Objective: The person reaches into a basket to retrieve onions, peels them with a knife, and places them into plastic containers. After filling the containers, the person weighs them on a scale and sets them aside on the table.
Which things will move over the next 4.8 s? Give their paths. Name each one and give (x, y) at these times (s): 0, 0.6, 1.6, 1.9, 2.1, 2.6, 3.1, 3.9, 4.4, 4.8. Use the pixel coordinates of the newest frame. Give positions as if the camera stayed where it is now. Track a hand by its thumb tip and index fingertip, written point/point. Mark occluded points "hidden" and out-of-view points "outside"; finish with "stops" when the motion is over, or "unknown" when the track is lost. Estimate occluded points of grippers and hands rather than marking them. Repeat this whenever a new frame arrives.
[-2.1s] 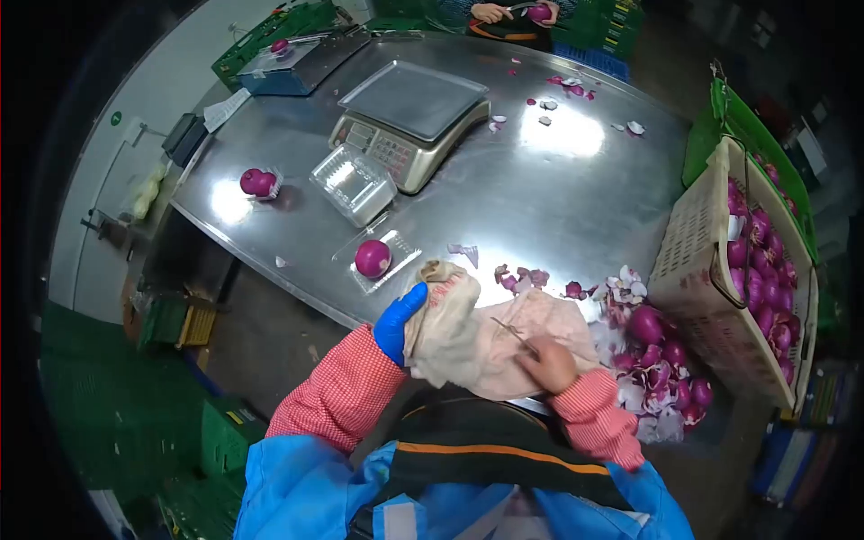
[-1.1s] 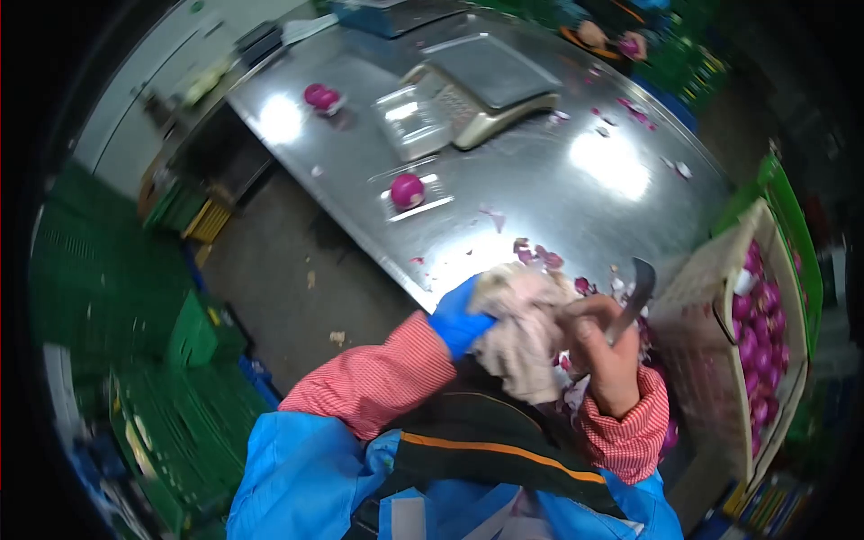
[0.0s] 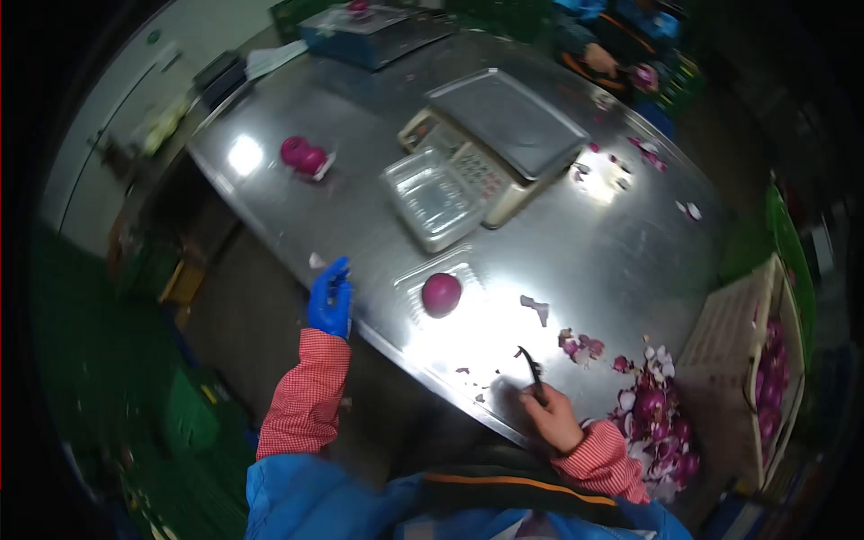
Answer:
curved knife: (535, 377) hidden (671, 442) (677, 445) (674, 441) (665, 449) (670, 446) (685, 454) (676, 457) (664, 464)
metal basket handle: (763, 343) (763, 343) (801, 351) (789, 332) (781, 320) (775, 333) hidden hidden hidden hidden
large red onion: hidden hidden (778, 342) (778, 342) (778, 342) (778, 342) (778, 342) (752, 324) stops
left hand: (346, 286)/(340, 263) (525, 297)/(538, 292) (776, 409)/(772, 388) (741, 411)/(750, 393) (731, 396)/(741, 389) (725, 426)/(734, 415) (719, 415)/(716, 384) (749, 336)/(757, 314) (757, 327)/(774, 304) (748, 338)/(760, 322)
right hand: (523, 400)/(524, 396) (588, 425)/(583, 422) (665, 454)/(660, 451) (675, 451)/(670, 448) (670, 448)/(666, 446) (659, 461)/(654, 460) (667, 453)/(664, 447) (681, 460)/(680, 455) (675, 460)/(671, 455) (662, 468)/(659, 463)

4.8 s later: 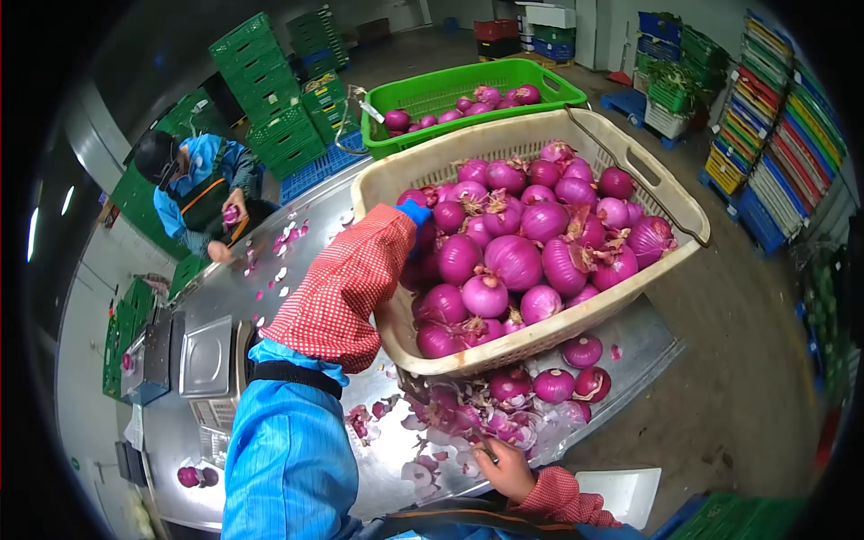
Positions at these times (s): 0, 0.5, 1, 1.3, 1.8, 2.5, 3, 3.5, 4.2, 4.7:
curved knife: (483, 443) (397, 459) (301, 463) (316, 461) (337, 438) (372, 438) (342, 445) (353, 460) (352, 440) (297, 483)
peeled red onion: (322, 449) (322, 449) (322, 449) (322, 449) (322, 449) (322, 449) (322, 449) (322, 449) (316, 459) (252, 507)
clear plastic tray: (327, 452) (327, 452) (327, 452) (327, 452) (327, 452) (327, 452) (327, 452) (327, 452) (343, 461) (274, 506)
large red onion: (421, 232) (357, 250) (298, 461) (299, 471) (325, 454) (336, 478) (341, 469) (341, 463) (364, 451) (277, 494)
left hand: (420, 253)/(425, 215) (328, 246)/(358, 224) (270, 475)/(289, 436) (275, 485)/(282, 445) (306, 481)/(305, 430) (317, 496)/(319, 453) (345, 496)/(313, 442) (342, 488)/(316, 440) (304, 444)/(307, 442) (237, 501)/(239, 502)
right hand: (477, 453)/(478, 447) (458, 456)/(458, 445) (330, 469)/(314, 453) (341, 464)/(327, 449) (324, 463)/(327, 440) (387, 445)/(375, 434) (341, 470)/(339, 448) (350, 496)/(353, 490) (357, 460)/(363, 451) (303, 496)/(308, 490)

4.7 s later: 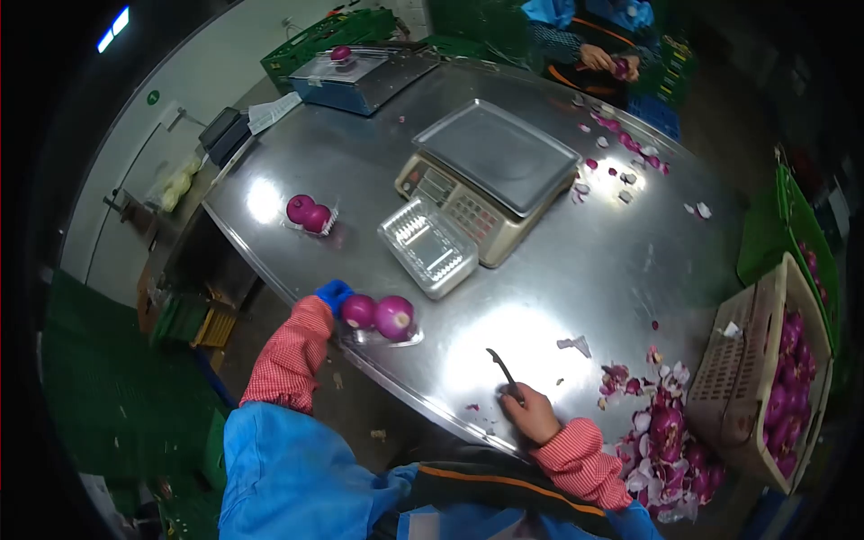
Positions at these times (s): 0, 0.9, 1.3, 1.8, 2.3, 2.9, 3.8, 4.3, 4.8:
curved knife: (508, 377) (540, 357) (559, 347) (592, 364) (580, 391) (628, 450) (662, 468) (674, 488) (716, 504)
peeled red onion: (359, 312) (370, 141) stops
clear plastic tray: (379, 328) (371, 158) stops
large red onion: (393, 317) (368, 160) stops
digital weighing scale: (489, 178) (489, 178) (507, 188) (653, 253) (669, 261) stops
stack of clear plastic trays: (428, 247) (428, 247) (428, 247) (428, 247) (450, 262) (586, 322) (577, 308) stops
light purple onion: (768, 410) (768, 410) (768, 410) (768, 410) (768, 410) (768, 410) (768, 410) (757, 411) (778, 454)
left hand: (351, 293)/(348, 293) (421, 131)/(397, 129) (443, 150)/(432, 144) (582, 226)/(582, 198) (417, 235)/(414, 240) (551, 345)/(554, 328) (687, 435)/(700, 429) (753, 411)/(759, 410) (777, 465)/(789, 428)
right hand: (505, 398)/(506, 391) (529, 373)/(529, 368) (549, 360)/(546, 358) (573, 375)/(571, 372) (565, 404)/(565, 400) (609, 457)/(609, 451) (648, 473)/(648, 467) (666, 490)/(664, 485) (708, 509)/(707, 500)

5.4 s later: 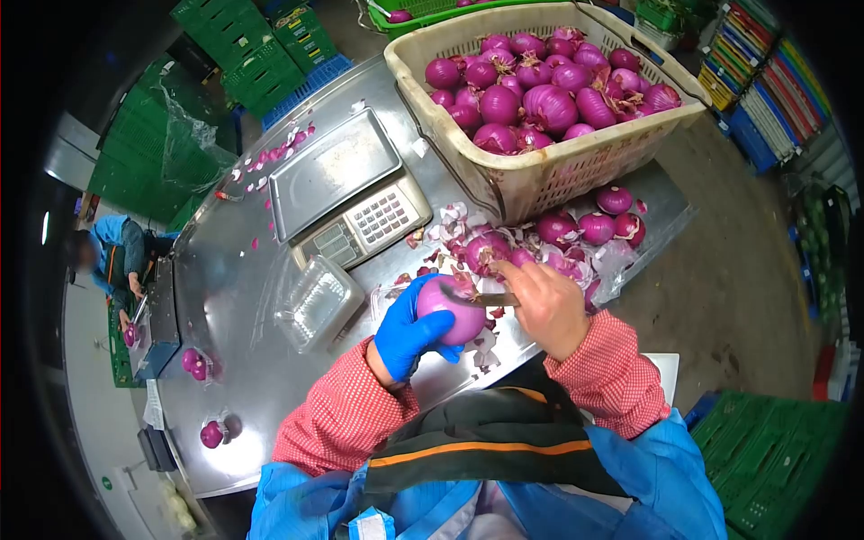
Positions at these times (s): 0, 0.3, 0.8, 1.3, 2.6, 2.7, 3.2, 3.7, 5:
curved knife: (483, 298) (539, 263) (523, 287) (544, 296) (442, 288) (436, 296) (402, 340) (484, 304) (526, 230)
clear plastic tray: (385, 310) (385, 310) (385, 310) (385, 310) (394, 276) (385, 299) (404, 318) stops
light purple onion: (450, 309) (473, 296) (479, 298) (485, 317) (341, 369) (333, 366) (388, 348) (419, 344) (419, 344)
left hand: (445, 321)/(451, 281) (486, 329)/(472, 251) (495, 316)/(475, 268) (507, 344)/(478, 286) (347, 370)/(332, 355) (342, 370)/(321, 348) (404, 362)/(374, 316) (413, 299)/(404, 261) (530, 266)/(527, 194)
right hand: (518, 292)/(508, 263) (523, 289)/(521, 267) (523, 304)/(523, 268) (529, 314)/(529, 281) (426, 310)/(437, 304) (422, 330)/(433, 316) (397, 348)/(404, 335) (483, 319)/(489, 321) (563, 236)/(559, 207)

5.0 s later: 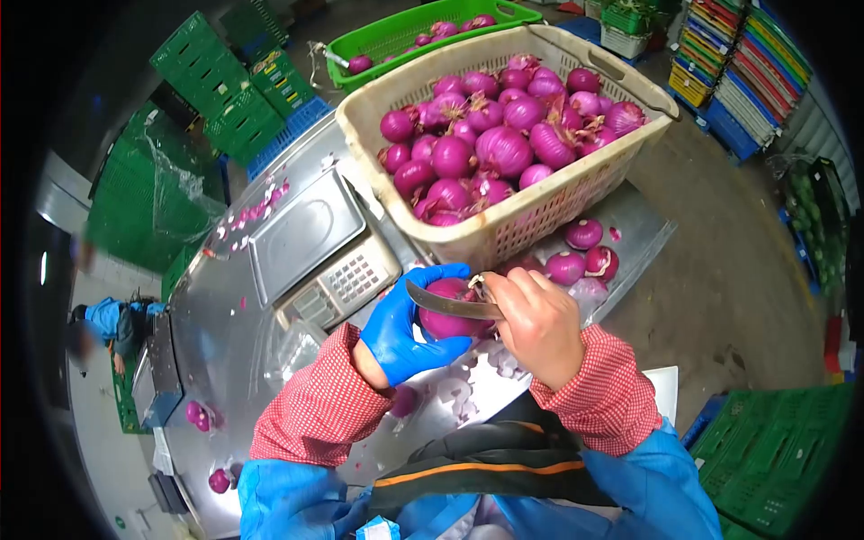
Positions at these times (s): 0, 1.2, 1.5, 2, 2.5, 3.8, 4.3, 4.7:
curved knife: (462, 308) (435, 365) (485, 334) (454, 348) (499, 316) (483, 321) (448, 351) (435, 376)
dark red onion: (454, 310) (416, 378) (415, 390) (362, 384) (368, 395) stops
red onion: hidden hidden hidden hidden hidden (403, 361) (415, 365) (431, 385)
left hand: (467, 344)/(460, 271) (432, 405)/(414, 349) (428, 423)/(419, 354) (369, 394)/(349, 362) (458, 136)/(485, 98) (418, 403)/(395, 328) (416, 387)/(407, 340) (418, 405)/(433, 357)
right hand: (503, 308)/(493, 281) (471, 362)/(458, 347) (495, 344)/(491, 327) (454, 370)/(452, 352) (500, 331)/(500, 325) (466, 352)/(467, 326) (448, 379)/(446, 344) (471, 368)/(460, 352)

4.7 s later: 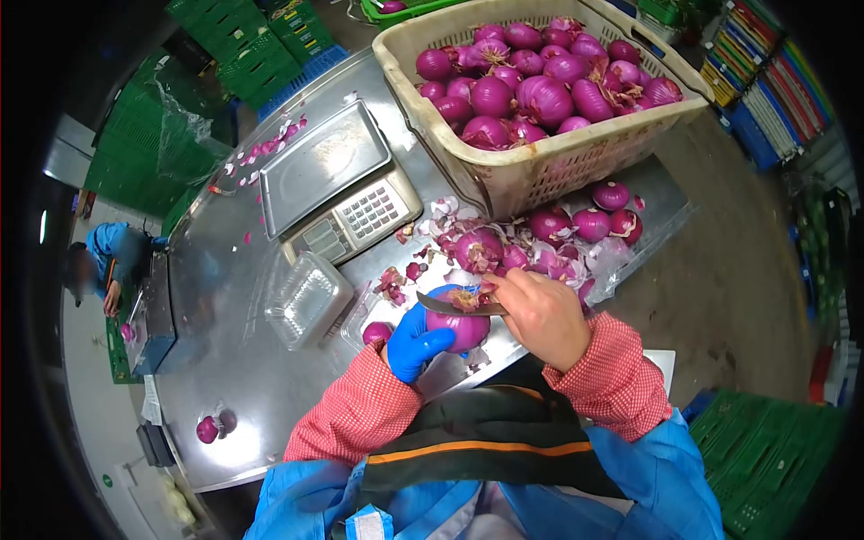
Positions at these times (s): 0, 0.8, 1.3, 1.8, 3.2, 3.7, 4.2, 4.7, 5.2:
curved knife: (466, 309) (529, 265) (505, 264) (525, 296) (542, 283) (594, 259) (582, 269) (585, 265) (579, 271)
red onion: (458, 321) (488, 292) (482, 308) hidden (505, 305) (593, 196) stops
left hand: (447, 339)/(462, 290) (468, 309)/(461, 273) (474, 306)/(465, 263) (453, 337)/(447, 309) (510, 347)/(488, 269) (477, 185)/(493, 146) (514, 51)/(513, 30) (552, 50)/(560, 25) (640, 81)/(622, 55)
right hand: (505, 304)/(497, 284) (512, 286)/(497, 268) (502, 291)/(489, 291) (511, 307)/(504, 316) (517, 317)/(523, 280) (581, 277)/(589, 261) (575, 272)/(575, 267) (577, 263)/(578, 262) (569, 269)/(572, 264)

